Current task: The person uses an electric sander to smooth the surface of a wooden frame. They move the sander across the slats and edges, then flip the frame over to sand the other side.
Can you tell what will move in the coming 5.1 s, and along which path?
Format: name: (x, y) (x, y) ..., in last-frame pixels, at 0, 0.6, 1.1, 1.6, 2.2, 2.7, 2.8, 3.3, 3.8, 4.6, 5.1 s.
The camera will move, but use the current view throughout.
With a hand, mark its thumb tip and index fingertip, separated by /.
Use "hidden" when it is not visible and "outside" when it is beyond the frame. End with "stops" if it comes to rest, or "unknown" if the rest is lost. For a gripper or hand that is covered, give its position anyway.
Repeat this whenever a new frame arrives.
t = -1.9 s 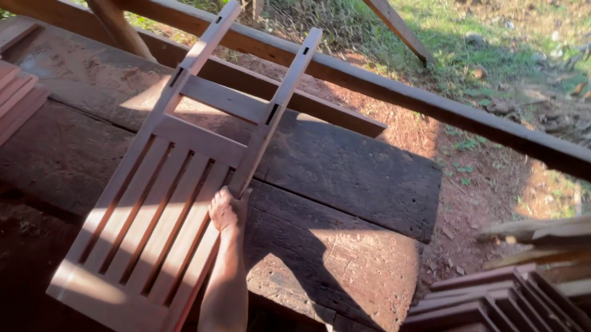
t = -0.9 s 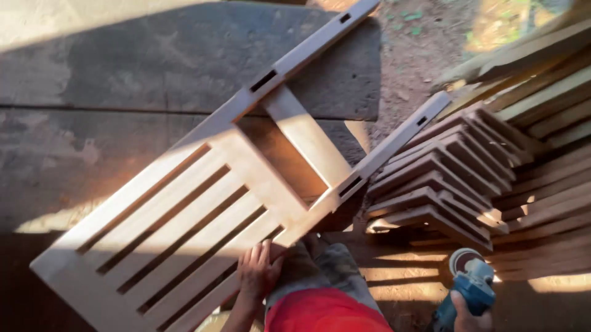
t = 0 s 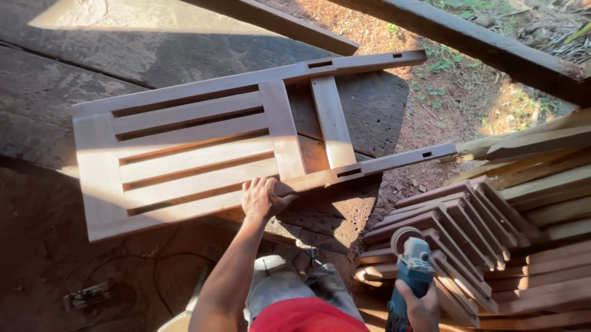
slatted wooden chair-back frame: (240, 138) (263, 158) stops
blue electric disc sander: (412, 279) (368, 249) (359, 246) (344, 244) (319, 247) (313, 247) (322, 247) (345, 247) (372, 245) (315, 242) (347, 241)
left hand: (296, 198)/(275, 181) (334, 248)/(324, 239) (355, 235)/(355, 249) (337, 234)/(343, 250) (309, 240)/(319, 252) (300, 244)/(311, 254) (310, 243)/(320, 253) (333, 241)/(341, 252) (372, 239)/(365, 248) (302, 239)/(311, 246) (339, 232)/(343, 243)
right hand: (400, 281)/(410, 268) (357, 252)/(367, 238) (350, 249)/(358, 233) (336, 246)/(345, 230) (309, 252)/(324, 226) (304, 258)/(321, 227) (313, 257)/(329, 226) (336, 253)/(350, 224) (365, 249)/(373, 236) (309, 251)/(327, 222) (339, 246)/(358, 221)

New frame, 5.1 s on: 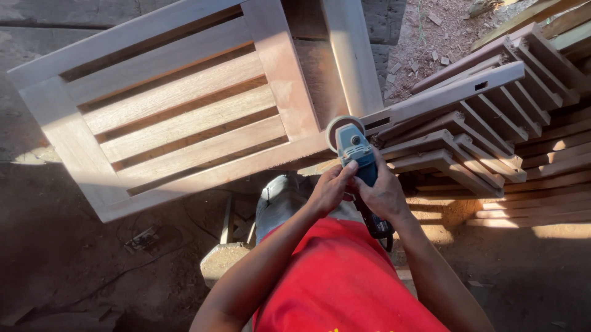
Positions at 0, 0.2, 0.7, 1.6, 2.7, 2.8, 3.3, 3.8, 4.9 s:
blue electric disc sander: (362, 171) (390, 168) (364, 175) (367, 179) (350, 184) (345, 185) (313, 194) (378, 171) (248, 200)
left hand: (351, 163)/(358, 172) (382, 155)/(383, 168) (356, 168)/(360, 180) (357, 176)/(362, 185) (340, 181)/(346, 191) (336, 183)/(344, 191) (303, 197)/(316, 198) (372, 168)/(369, 181) (238, 199)/(254, 207)
right hand: (354, 178)/(373, 144) (379, 171)/(394, 147) (356, 179)/(368, 153) (355, 187)/(371, 157) (339, 192)/(351, 165) (334, 194)/(347, 163) (309, 207)/(321, 167) (370, 180)/(378, 160) (241, 211)/(250, 177)

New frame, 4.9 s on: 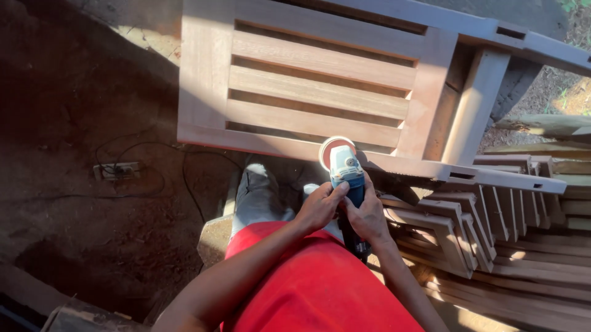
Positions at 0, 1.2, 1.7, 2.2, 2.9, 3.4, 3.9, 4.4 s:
blue electric disc sander: (349, 188) (253, 170) (217, 159) (219, 166) (290, 184) (253, 179) (220, 168) (199, 158)
left hand: (343, 184)/(346, 197) (241, 170)/(257, 173) (205, 160)/(224, 163) (206, 166)/(224, 169) (277, 179)/(285, 190) (242, 179)/(253, 186) (208, 168)/(226, 169) (189, 161)/(207, 162)
right hand: (341, 196)/(360, 169) (248, 182)/(262, 144) (209, 170)/(221, 132) (213, 178)/(227, 140) (277, 193)/(300, 166) (246, 189)/(265, 155) (212, 179)/(228, 141) (189, 170)/(207, 130)

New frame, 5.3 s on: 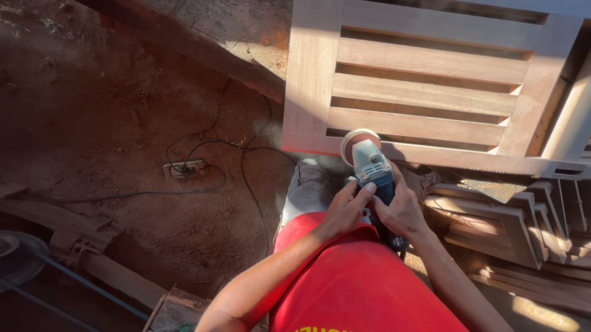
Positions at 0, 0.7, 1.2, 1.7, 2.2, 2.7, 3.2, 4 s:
blue electric disc sander: (379, 184) (317, 174) (345, 180) (423, 187) (392, 186) (350, 177) (325, 170) (352, 178)
left hand: (369, 186)/(374, 188) (304, 177)/(318, 181) (335, 179)/(347, 177) (419, 184)/(412, 192) (383, 184)/(386, 194) (338, 176)/(347, 181) (310, 170)/(323, 178) (340, 177)/(350, 183)
right hand: (370, 195)/(388, 159) (313, 190)/(328, 146) (340, 192)/(357, 154) (411, 197)/(431, 171) (388, 195)/(404, 165) (346, 189)/(360, 152) (319, 183)/(333, 144) (348, 190)/(365, 152)

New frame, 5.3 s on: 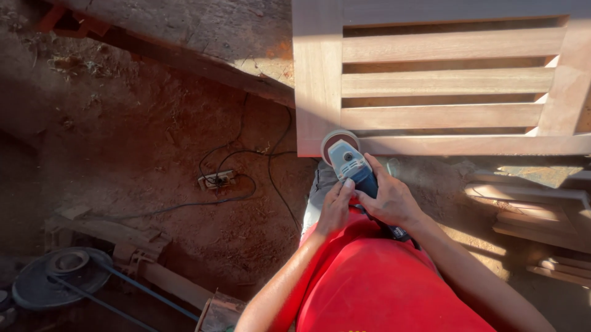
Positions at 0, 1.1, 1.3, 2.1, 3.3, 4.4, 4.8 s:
blue electric disc sander: (360, 180) (362, 175) (370, 173) (352, 173) (416, 167) (537, 164) (575, 163)
left hand: (348, 181)/(361, 181) (347, 176)/(360, 179) (357, 175)/(369, 177) (339, 177)/(353, 182) (401, 171)/(412, 174) (520, 164)/(522, 178) (560, 159)/(556, 172)
right hand: (357, 194)/(370, 152) (357, 189)/(372, 147) (367, 188)/(383, 147) (351, 189)/(362, 145) (416, 182)/(428, 141) (541, 177)/(554, 139) (576, 172)/(590, 137)

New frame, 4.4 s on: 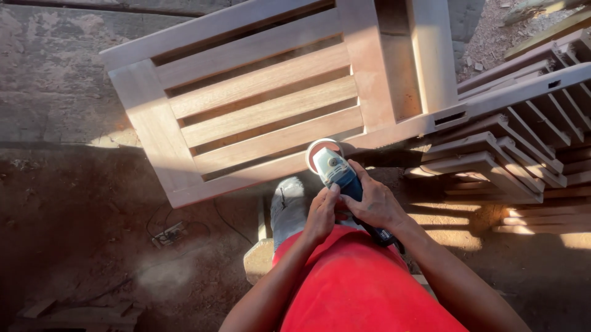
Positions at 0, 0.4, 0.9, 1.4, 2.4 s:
slatted wooden chair-back frame: (321, 81) (321, 81) (321, 81) (321, 81) (306, 75)
blue electric disc sander: (345, 184) (380, 176) (410, 171) (491, 175) (487, 187)
left hand: (332, 186)/(344, 196) (366, 175)/(375, 184) (398, 169)/(403, 179) (404, 150)/(378, 120) (312, 164)/(304, 137)
right hand: (342, 199)/(352, 159) (375, 187)/(385, 150) (403, 180)/(415, 147) (481, 173)/(491, 152) (484, 185)/(494, 170)

